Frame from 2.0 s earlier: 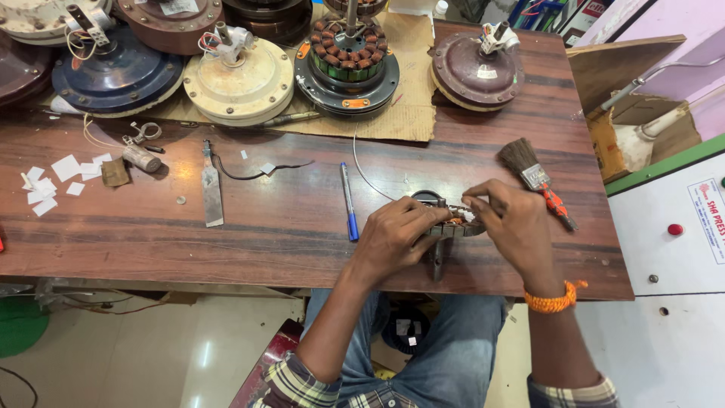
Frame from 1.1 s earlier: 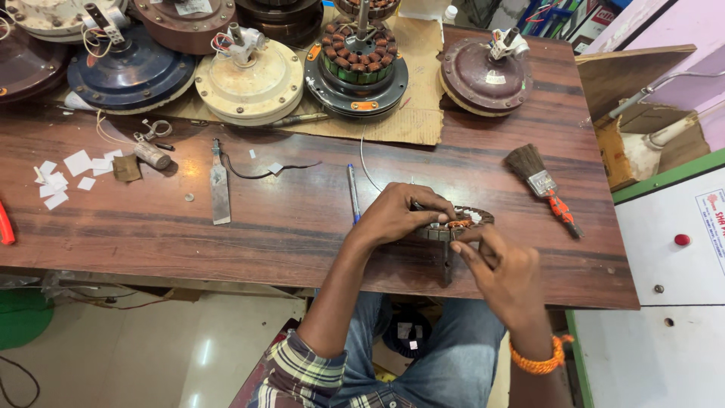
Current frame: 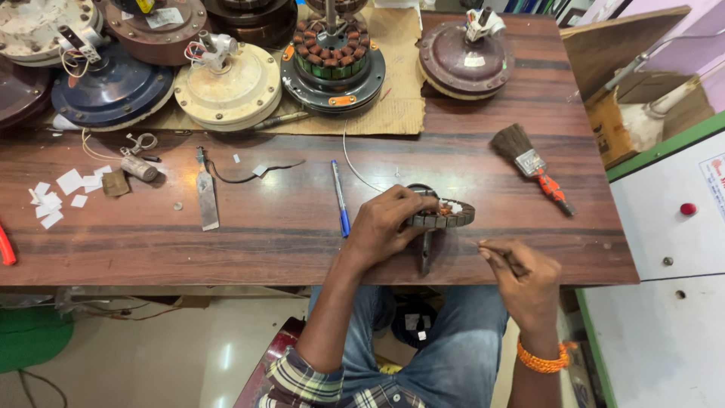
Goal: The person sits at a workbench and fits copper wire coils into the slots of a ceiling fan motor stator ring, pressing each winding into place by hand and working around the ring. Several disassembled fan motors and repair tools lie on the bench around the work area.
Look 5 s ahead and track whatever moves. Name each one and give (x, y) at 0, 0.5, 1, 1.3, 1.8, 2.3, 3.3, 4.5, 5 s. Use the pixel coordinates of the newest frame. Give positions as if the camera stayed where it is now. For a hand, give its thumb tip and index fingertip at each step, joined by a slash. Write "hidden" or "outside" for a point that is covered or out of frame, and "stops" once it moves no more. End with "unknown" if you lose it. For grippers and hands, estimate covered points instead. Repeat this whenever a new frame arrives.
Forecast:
fan stator ring with shaft and copper windings: (435, 215) (434, 217) (440, 219) (444, 218) (444, 215) (441, 216) (441, 217) (451, 215) (448, 215)
left hand: (428, 228)/(435, 201) (431, 234)/(437, 203) (443, 205)/(444, 198) (431, 211)/(440, 203) (436, 208)/(446, 195) (435, 232)/(440, 203) (437, 235)/(441, 203) (440, 210)/(447, 199) (441, 237)/(453, 205)
right hand: (485, 248)/(487, 241) (458, 195)/(464, 190) (453, 201)/(461, 196) (437, 238)/(443, 232) (434, 258)/(434, 252) (480, 253)/(487, 247) (463, 211)/(469, 205) (454, 232)/(462, 227) (466, 259)/(469, 255)

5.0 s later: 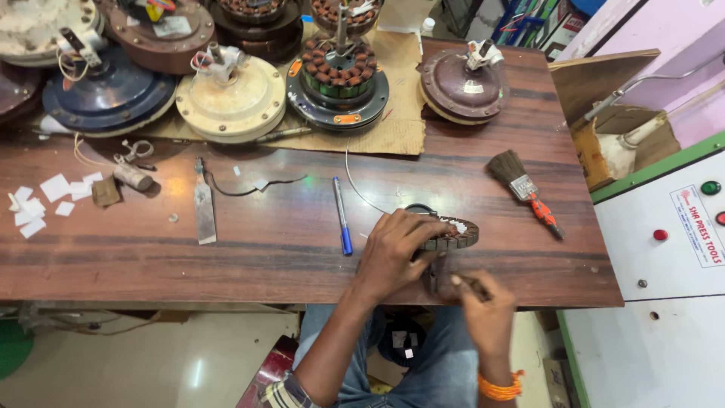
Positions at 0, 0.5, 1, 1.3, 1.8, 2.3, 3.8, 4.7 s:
left hand: (434, 256)/(448, 225) (432, 253)/(441, 226) (456, 243)/(434, 196) (454, 219)/(457, 206) (440, 227)/(449, 217) (441, 228)/(450, 215) (449, 222)/(446, 209) (448, 266)/(458, 225)
right hand: (456, 278)/(459, 274) (462, 237)/(469, 233) (450, 198)/(457, 194) (453, 212)/(463, 205) (458, 252)/(462, 243) (452, 261)/(455, 257) (451, 210)/(464, 206) (463, 278)/(463, 272)

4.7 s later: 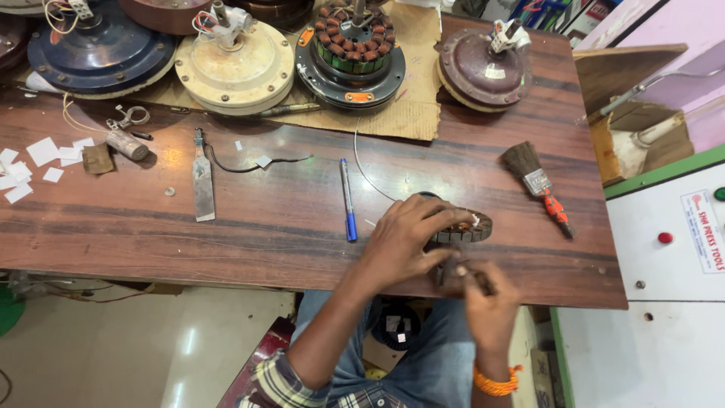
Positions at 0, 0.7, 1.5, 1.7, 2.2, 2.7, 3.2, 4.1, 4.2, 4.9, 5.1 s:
fan stator ring with shaft and copper windings: (452, 229) (443, 227) (445, 227) (445, 225) (441, 223) (450, 221) (452, 225) (436, 225) (436, 225) (410, 217) (417, 215)
left hand: (450, 256)/(464, 216) (432, 241)/(450, 211) (435, 242)/(445, 214) (453, 248)/(445, 212) (445, 212)/(452, 202) (445, 215)/(453, 204) (450, 252)/(460, 210) (420, 238)/(437, 211) (424, 238)/(439, 206) (399, 209)/(407, 202) (404, 208)/(414, 200)
right hand: (463, 268)/(463, 262) (467, 228)/(473, 222) (473, 212)/(480, 213) (457, 185)/(465, 183) (453, 219)/(464, 215) (468, 248)/(470, 239) (453, 270)/(454, 262) (466, 215)/(468, 212) (461, 201)/(465, 199) (438, 229)/(444, 221) (458, 236)/(462, 231)

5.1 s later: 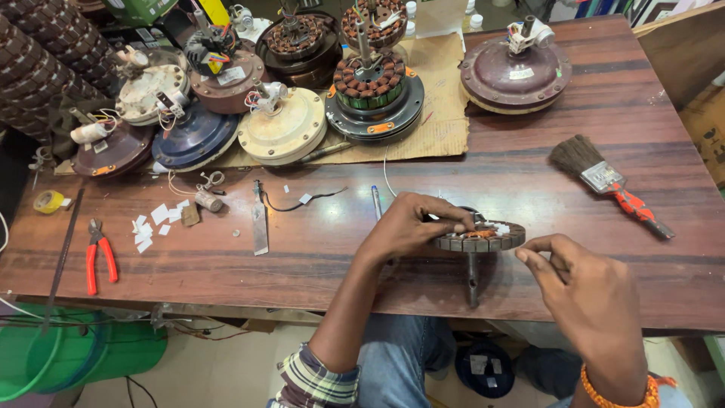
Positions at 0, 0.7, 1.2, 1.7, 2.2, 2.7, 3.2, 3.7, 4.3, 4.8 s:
fan stator ring with shaft and copper windings: (476, 236) (494, 232) (483, 234) (487, 232) (496, 228) (504, 222) (500, 226) (508, 220) (507, 221) (490, 228)
left hand: (459, 229)/(470, 220) (481, 226)/(493, 214) (484, 250)/(490, 222) (488, 247)/(477, 219) (486, 248)/(491, 219) (504, 208)/(482, 194) (493, 211)/(504, 205) (493, 215)/(506, 204) (516, 260)/(511, 206) (485, 243)/(495, 214)
right hand: (526, 254)/(532, 248) (499, 280)/(494, 269) (519, 274)/(519, 265) (503, 220)/(509, 213) (500, 199)/(496, 192) (491, 187)/(500, 175) (505, 223)/(514, 210) (517, 250)/(516, 240) (529, 265)/(530, 261) (525, 237)/(527, 229)

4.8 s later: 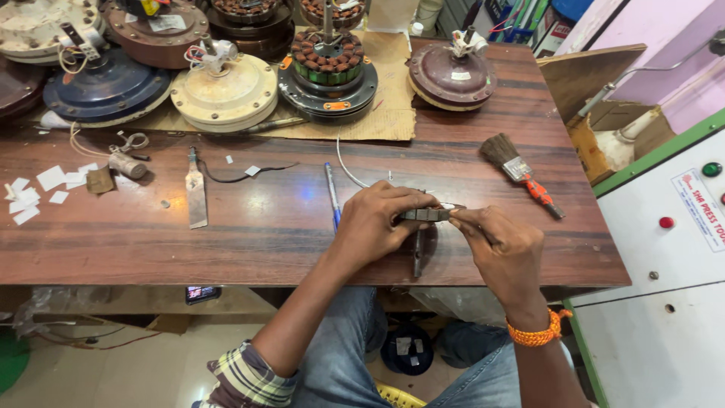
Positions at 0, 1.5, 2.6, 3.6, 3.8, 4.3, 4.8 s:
fan stator ring with shaft and copper windings: (426, 213) (430, 210) (432, 214) (432, 214) (433, 214) (442, 212) (439, 214)
left hand: (421, 226)/(431, 200) (429, 203)/(436, 191) (432, 224)/(433, 199) (431, 204)/(439, 197) (429, 206)/(437, 198) (436, 204)/(443, 192) (432, 230)/(436, 200)
right hand: (456, 220)/(459, 212) (443, 230)/(448, 220) (459, 216)/(468, 211) (450, 208)/(458, 203) (447, 228)/(448, 217) (437, 246)/(436, 241) (488, 240)/(494, 234)

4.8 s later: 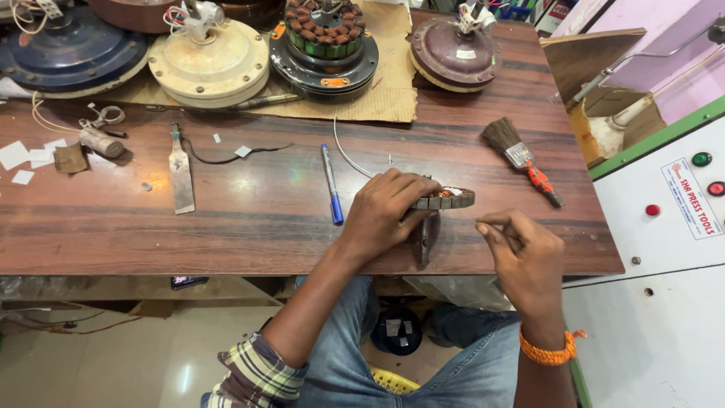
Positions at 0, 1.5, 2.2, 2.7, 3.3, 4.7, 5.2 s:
left hand: (428, 216)/(434, 186) (437, 219)/(434, 185) (428, 187)/(438, 180) (431, 188)/(436, 177) (437, 217)/(439, 182) (430, 194)/(440, 183) (432, 217)/(440, 186)
right hand: (483, 227)/(490, 221) (441, 160)/(447, 152) (443, 206)/(449, 195) (432, 240)/(434, 235) (472, 196)/(478, 191) (440, 235)/(449, 230) (483, 230)/(490, 225)

